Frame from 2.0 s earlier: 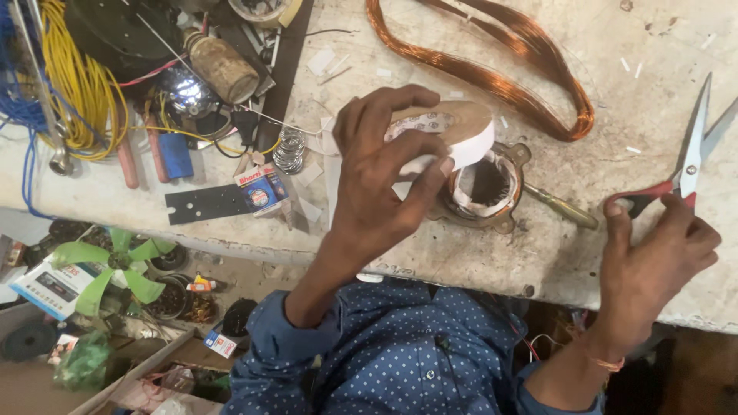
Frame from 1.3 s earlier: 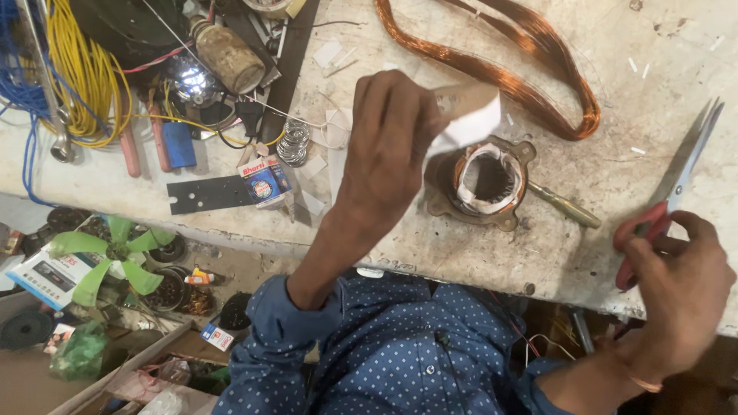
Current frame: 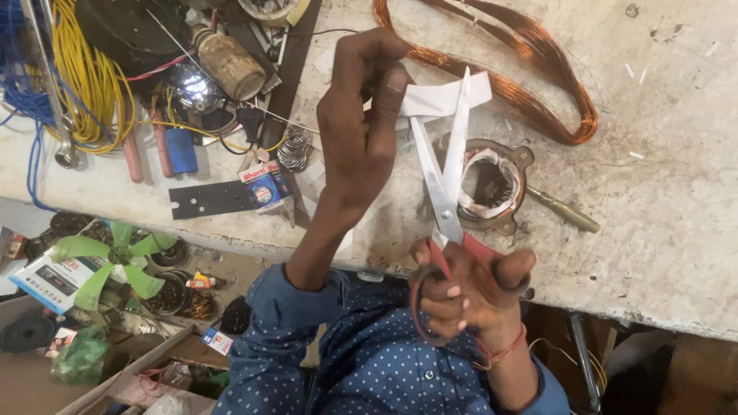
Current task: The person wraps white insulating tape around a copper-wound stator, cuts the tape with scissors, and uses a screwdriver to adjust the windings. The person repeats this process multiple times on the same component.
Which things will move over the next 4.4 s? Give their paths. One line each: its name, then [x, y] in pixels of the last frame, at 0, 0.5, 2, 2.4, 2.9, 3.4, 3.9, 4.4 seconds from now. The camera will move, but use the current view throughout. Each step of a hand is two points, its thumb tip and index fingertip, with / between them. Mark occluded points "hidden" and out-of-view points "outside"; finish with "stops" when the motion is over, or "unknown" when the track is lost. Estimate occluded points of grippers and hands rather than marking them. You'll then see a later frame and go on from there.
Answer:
red-handled scissors: [446, 219] [457, 187] [681, 185] stops
short piece of white tape: [473, 90] [478, 85] [486, 206] [499, 194] hidden hidden hidden hidden
left hand: [399, 73]/[392, 60] [402, 70]/[399, 68] [482, 181]/[468, 168] [491, 170]/[485, 173] [478, 162]/[481, 148] [473, 163]/[488, 138] [477, 162]/[478, 159] [498, 154]/[480, 159]
right hand: [532, 255]/[424, 258] [536, 225]/[441, 232] [515, 225]/[558, 192] [516, 194]/[525, 192] [504, 172]/[507, 160] [517, 171]/[513, 160] [512, 167]/[516, 160] [517, 152]/[529, 152]

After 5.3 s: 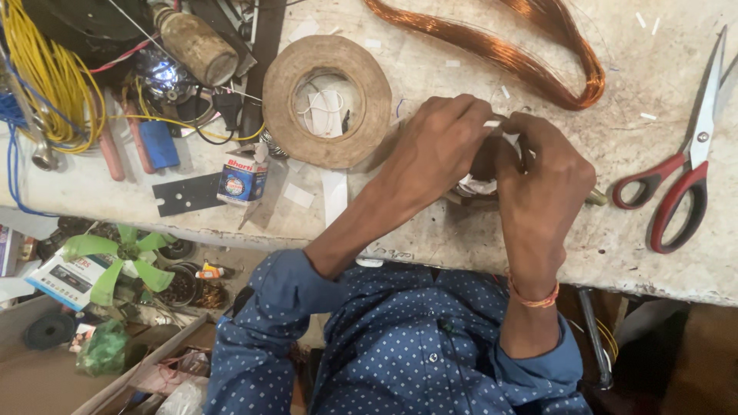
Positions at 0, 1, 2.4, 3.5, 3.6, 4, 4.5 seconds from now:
copper-wound stator: [482, 160] [487, 171] [478, 165] [472, 163] [471, 162] [479, 175] [489, 179]
left hand: [482, 132]/[479, 124] [478, 143]/[485, 122] [465, 133]/[477, 124] [459, 133]/[468, 125] [457, 128]/[471, 120] [479, 152]/[469, 142] [478, 155]/[474, 152]
right hand: [508, 142]/[511, 125] [515, 151]/[516, 122] [512, 148]/[503, 125] [498, 138]/[495, 129] [495, 137]/[494, 131] [517, 151]/[506, 129] [522, 156]/[511, 132]

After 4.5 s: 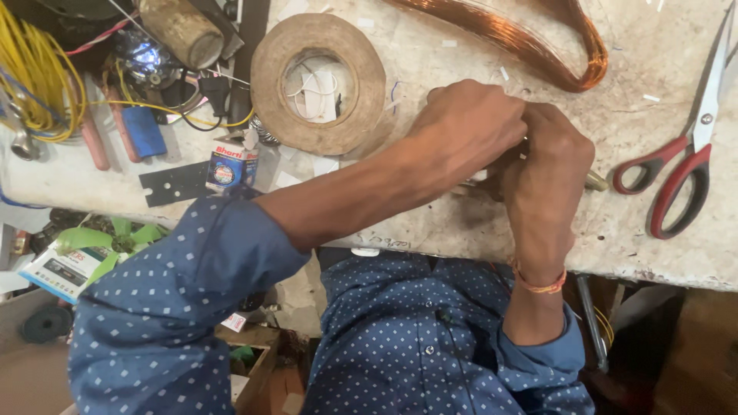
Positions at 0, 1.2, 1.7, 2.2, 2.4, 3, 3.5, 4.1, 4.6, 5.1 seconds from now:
copper-wound stator: [489, 164] [469, 140] [454, 115] [455, 116] [447, 126] [451, 135] [451, 127] stops
left hand: [478, 139]/[474, 136] [459, 187]/[470, 156] [401, 128]/[425, 108] [403, 146]/[388, 111] [426, 144]/[415, 96] [425, 116]/[435, 90] [439, 100]/[430, 57] [430, 96]/[429, 71] [423, 87]/[428, 68] [421, 108]/[423, 70]
right hand: [525, 139]/[513, 113] [517, 149]/[515, 133] [509, 134]/[516, 101] [437, 178]/[467, 137] [450, 158]/[469, 128] [468, 115]/[461, 88] [467, 108]/[478, 71] [461, 100]/[475, 70] [464, 99]/[477, 65] [465, 106]/[463, 78]

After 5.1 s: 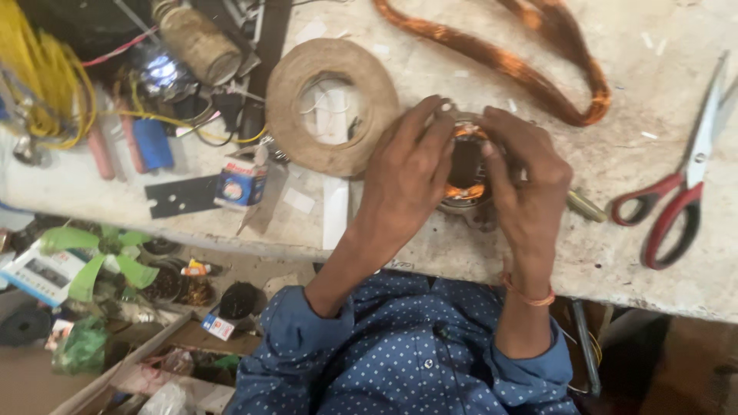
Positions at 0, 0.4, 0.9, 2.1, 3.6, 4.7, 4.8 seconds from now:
copper-wound stator: [466, 165] [460, 172] [456, 170] [451, 165] [419, 175] [455, 165] [453, 165]
olive-handled screwdriver: [581, 204] [581, 204] [581, 204] [581, 204] [503, 204] [487, 200] [482, 199]
left hand: [443, 145]/[448, 111] [441, 152]/[446, 121] [442, 204]/[401, 159] [462, 203]/[409, 139] [430, 192]/[434, 141] [490, 150]/[497, 101] [489, 147]/[497, 99]

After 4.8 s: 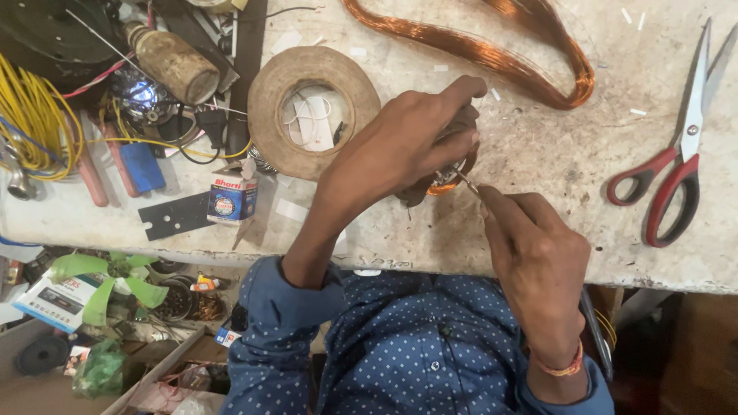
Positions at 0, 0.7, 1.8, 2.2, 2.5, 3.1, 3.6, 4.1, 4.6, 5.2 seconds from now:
copper-wound stator: [442, 159] [446, 165] [457, 172] [454, 175] [452, 177] stops
olive-handled screwdriver: [475, 191] [468, 179] hidden hidden [475, 190] [468, 184] [462, 180] [488, 206] [493, 211] [471, 181]
left hand: [477, 136]/[481, 85] [475, 131]/[479, 90] [466, 131]/[484, 94] [471, 133]/[485, 105] [467, 126]/[484, 101] [473, 123]/[490, 94] [468, 129]/[481, 95] [460, 117]/[481, 84] [463, 120]/[478, 91] [462, 115]/[481, 90]
right hand: [492, 215]/[486, 188] [485, 202]/[477, 180] [467, 191]/[466, 187] [474, 206]/[466, 187] [473, 191]/[474, 178] [471, 187]/[473, 183] [466, 196]/[460, 183] [490, 219]/[489, 200] [487, 212]/[487, 198] [480, 202]/[471, 187]

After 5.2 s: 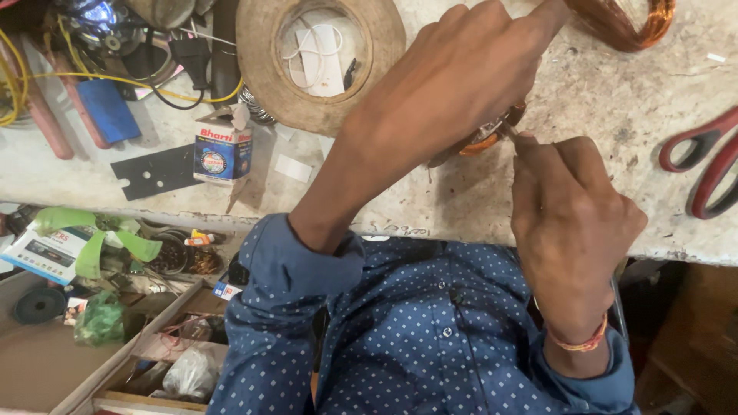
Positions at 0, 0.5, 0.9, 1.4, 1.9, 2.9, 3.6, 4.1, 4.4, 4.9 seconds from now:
copper-wound stator: [487, 130] [483, 138] [491, 134] [486, 132] [490, 138] [494, 143] [484, 120] [479, 107] [470, 107] [485, 118]
olive-handled screwdriver: [514, 136] [532, 168] [529, 184] [501, 140] [498, 143] hidden [549, 177] [561, 163] [567, 174] [602, 179]
left hand: [514, 51]/[544, 17] [518, 53]/[558, 12] [517, 65]/[559, 6] [515, 62]/[556, 2] [525, 61]/outside [520, 86]/[568, 12] [515, 50]/[512, 28] [510, 29]/[493, 25] [511, 38]/[499, 30] [506, 59]/[518, 62]
right hand: [528, 163]/[519, 144] [531, 159]/[529, 151] [532, 185]/[532, 176] [522, 168]/[516, 165] [515, 165]/[505, 146] [521, 168]/[513, 159] [549, 174]/[553, 163] [559, 162]/[567, 149] [565, 176]/[576, 160] [595, 191]/[605, 174]

